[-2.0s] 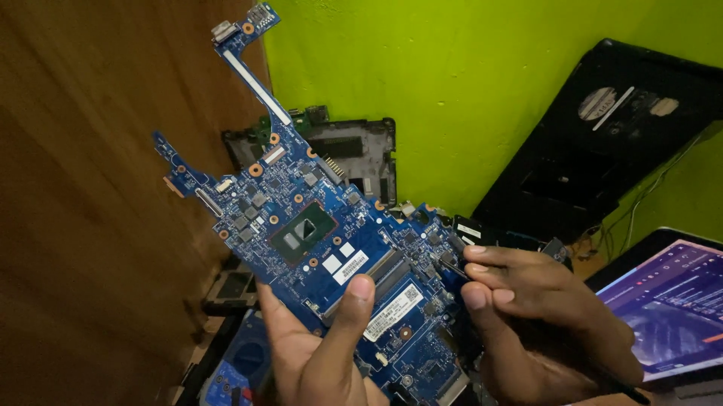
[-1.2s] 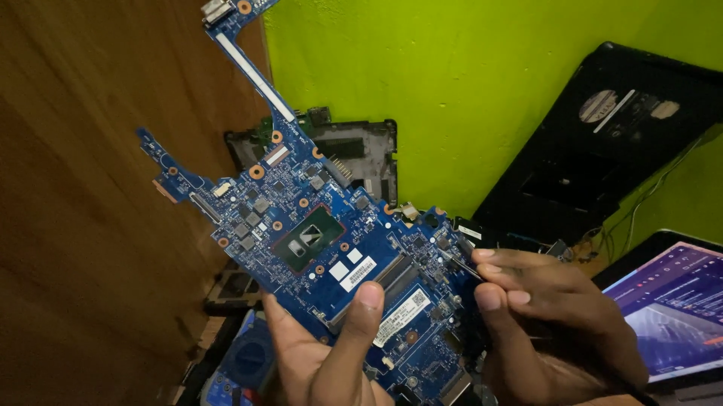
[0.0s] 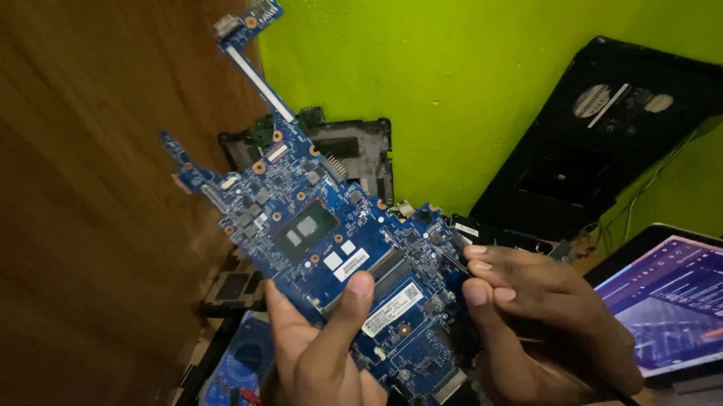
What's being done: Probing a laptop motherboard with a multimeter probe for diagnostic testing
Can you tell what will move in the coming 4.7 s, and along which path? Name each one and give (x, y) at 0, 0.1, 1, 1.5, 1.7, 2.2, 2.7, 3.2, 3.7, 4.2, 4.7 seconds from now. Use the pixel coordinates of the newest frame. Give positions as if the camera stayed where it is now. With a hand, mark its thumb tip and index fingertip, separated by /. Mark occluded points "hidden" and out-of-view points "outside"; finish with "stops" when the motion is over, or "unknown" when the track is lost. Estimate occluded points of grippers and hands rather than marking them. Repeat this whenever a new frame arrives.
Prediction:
blue laptop motherboard: (337, 250) (340, 248) (343, 250) (343, 248) (346, 249) (351, 251) (359, 250) (364, 248) (372, 248) (378, 251) (383, 251)
black ESD tweezers: (465, 271) (466, 269) (542, 331) (530, 319) (456, 255) (468, 266) (470, 268) (479, 270) (481, 269) stops
left hand: (356, 265)/(280, 240) (356, 262)/(284, 241) (362, 265)/(296, 229) (363, 269)/(292, 235) (364, 265)/(285, 258) (376, 272)/(293, 235) (385, 273)/(305, 228) (385, 274)/(309, 216) (395, 277)/(315, 211) (399, 281)/(324, 217) (403, 282)/(325, 214)
right hand: (468, 276)/(489, 292) (467, 274)/(487, 293) (455, 263)/(472, 289) (444, 264)/(466, 279) (445, 265)/(466, 279) (441, 262)/(468, 279) (445, 274)/(473, 280) (457, 271)/(485, 284) (455, 277)/(483, 283) (455, 293)/(487, 282) (455, 280)/(487, 292)

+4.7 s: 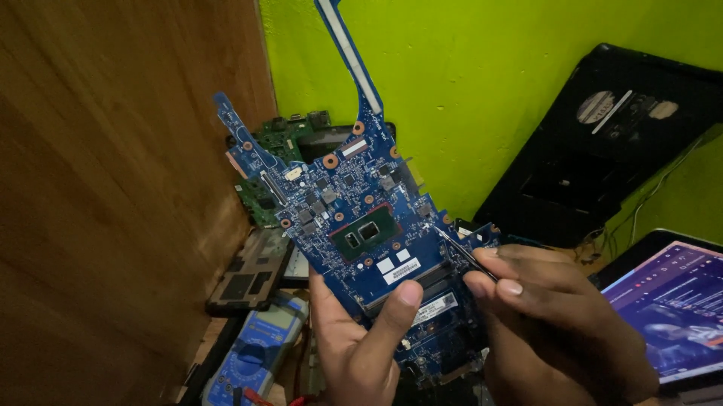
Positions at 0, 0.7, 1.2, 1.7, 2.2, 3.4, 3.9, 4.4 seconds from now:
blue laptop motherboard: (391, 254) (393, 255) (395, 255) (401, 253) (405, 253) (404, 253) (403, 254) (410, 259)
black ESD tweezers: (491, 276) (489, 278) (490, 275) (500, 272) (503, 272) (525, 299) (523, 294) (510, 281)
left hand: (412, 284)/(334, 216) (414, 285)/(338, 216) (415, 283)/(344, 215) (420, 281)/(358, 215) (421, 281)/(359, 216) (422, 281)/(357, 216) (418, 283)/(360, 214) (424, 288)/(369, 219)
right hand: (463, 283)/(495, 295) (460, 294)/(488, 291) (459, 291)/(489, 287) (478, 271)/(501, 285) (486, 259)/(506, 288) (483, 258)/(506, 285) (482, 256)/(507, 284) (492, 269)/(518, 296)

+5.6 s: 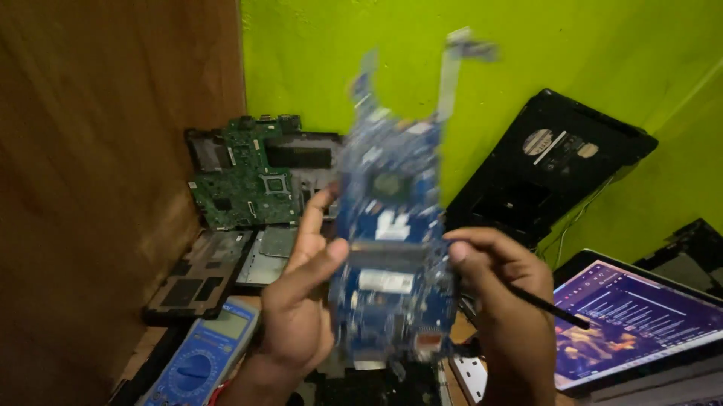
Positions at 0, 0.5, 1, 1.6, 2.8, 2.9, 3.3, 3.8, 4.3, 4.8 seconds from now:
blue laptop motherboard: (392, 226) (446, 182) (438, 206) (456, 230) (455, 232) (454, 232) (459, 234) (455, 228) (448, 223) (437, 212)
black ESD tweezers: (531, 299) (527, 313) (575, 338) (597, 363) (601, 378) (600, 377) (603, 380) (595, 365) (569, 340) (521, 318)
left hand: (338, 241)/(351, 177) (366, 276)/(372, 229) (342, 250)/(346, 233) (343, 258)/(330, 229) (345, 258)/(333, 234) (346, 259)/(336, 237) (347, 265)/(322, 239) (350, 266)/(319, 229) (343, 264)/(329, 236) (340, 262)/(306, 232)
right hand: (462, 243)/(448, 239) (481, 238)/(470, 233) (565, 267)/(550, 235) (580, 273)/(576, 264) (586, 278)/(579, 268) (586, 278)/(580, 268) (588, 277)/(586, 265) (573, 265)/(587, 258) (571, 276)/(581, 271) (510, 245)/(536, 239)

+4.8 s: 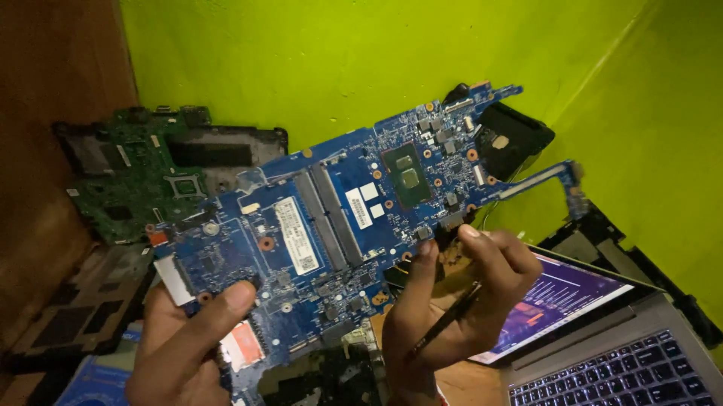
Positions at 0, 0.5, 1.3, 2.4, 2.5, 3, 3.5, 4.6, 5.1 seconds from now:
blue laptop motherboard: (356, 210) (337, 221) (356, 169) (323, 181) (322, 184) (318, 184) (313, 183) (325, 185) (327, 188)
black ESD tweezers: (446, 318) (406, 292) (420, 295) (436, 292) (435, 290) (434, 288) (451, 313) (428, 310) (431, 311)
left hand: (246, 277)/(207, 242) (264, 280)/(248, 267) (274, 275)/(255, 205) (279, 278)/(270, 212) (277, 280)/(269, 213) (282, 288)/(269, 216) (284, 284)/(262, 211) (291, 282)/(275, 211) (293, 282)/(275, 214)
right hand: (433, 240)/(456, 233) (404, 225)/(400, 217) (351, 251)/(342, 239) (367, 241)/(319, 233) (366, 241)/(319, 231) (364, 241)/(319, 231) (422, 233)/(384, 222) (366, 267)/(388, 284) (367, 268)/(386, 284)

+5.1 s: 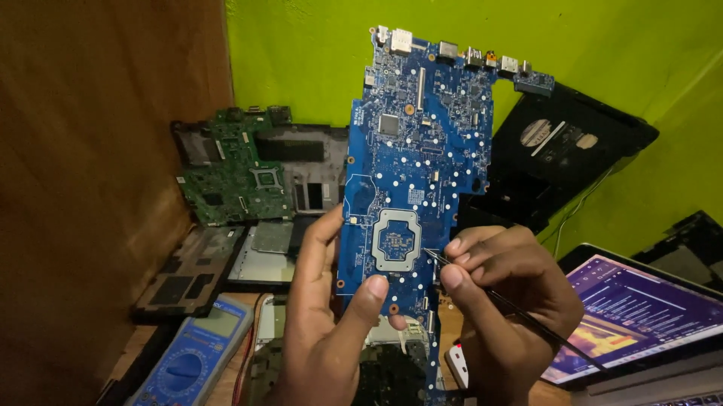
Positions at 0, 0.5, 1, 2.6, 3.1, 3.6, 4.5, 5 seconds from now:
blue laptop motherboard: (411, 183) (397, 179) (386, 177) (451, 137) (439, 140) (436, 142) (443, 143) (442, 146)
black ESD tweezers: (517, 312) (488, 249) (522, 282) (492, 283) stops
left hand: (380, 269)/(357, 205) (368, 263)/(340, 205) (359, 265)/(337, 204) unknown
right hand: (449, 263)/(469, 280) (514, 234)/(507, 241) (469, 227)/(432, 229) (445, 214)/(438, 232) (435, 216)/(427, 234) (438, 217)/(436, 240) stops

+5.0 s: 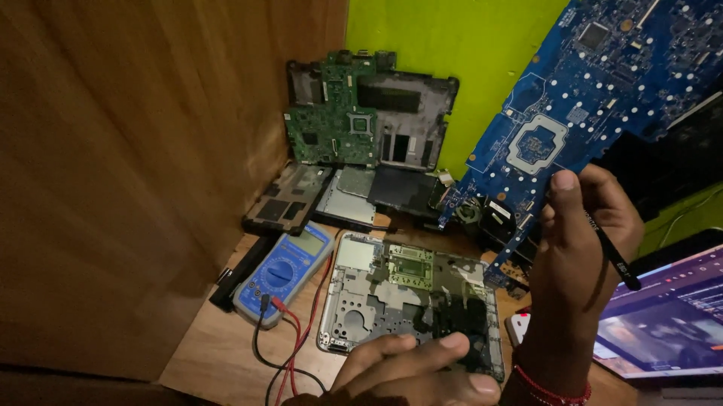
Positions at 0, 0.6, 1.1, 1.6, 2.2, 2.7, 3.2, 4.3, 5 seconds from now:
blue laptop motherboard: (584, 88) (585, 85) (587, 80) (602, 86) (607, 87) (606, 84) (617, 89) (534, 94) (487, 70)
black ESD tweezers: (602, 239) (605, 237) (605, 233) (622, 250) (620, 243) (625, 244) (638, 253) (582, 261) (560, 254)
black cup: hidden (445, 386) (256, 356) (186, 315) hidden hidden hidden (180, 312) (180, 312)
left hand: (485, 402)/(495, 372) (403, 401)/(426, 338) (375, 326)/(374, 320) (389, 332)/(392, 315) (354, 374)/(361, 343) (334, 360)/(334, 328) (354, 362)/(343, 317) (471, 196)/(465, 140) (401, 166)/(432, 117)
right hand: (561, 170)/(549, 192) (563, 169)/(552, 188) (564, 164)/(554, 180) (568, 168)/(564, 170) (580, 171)/(561, 172) (584, 170)/(560, 175) (592, 177)/(568, 182) (542, 180)/(524, 171) (509, 186)/(496, 182)

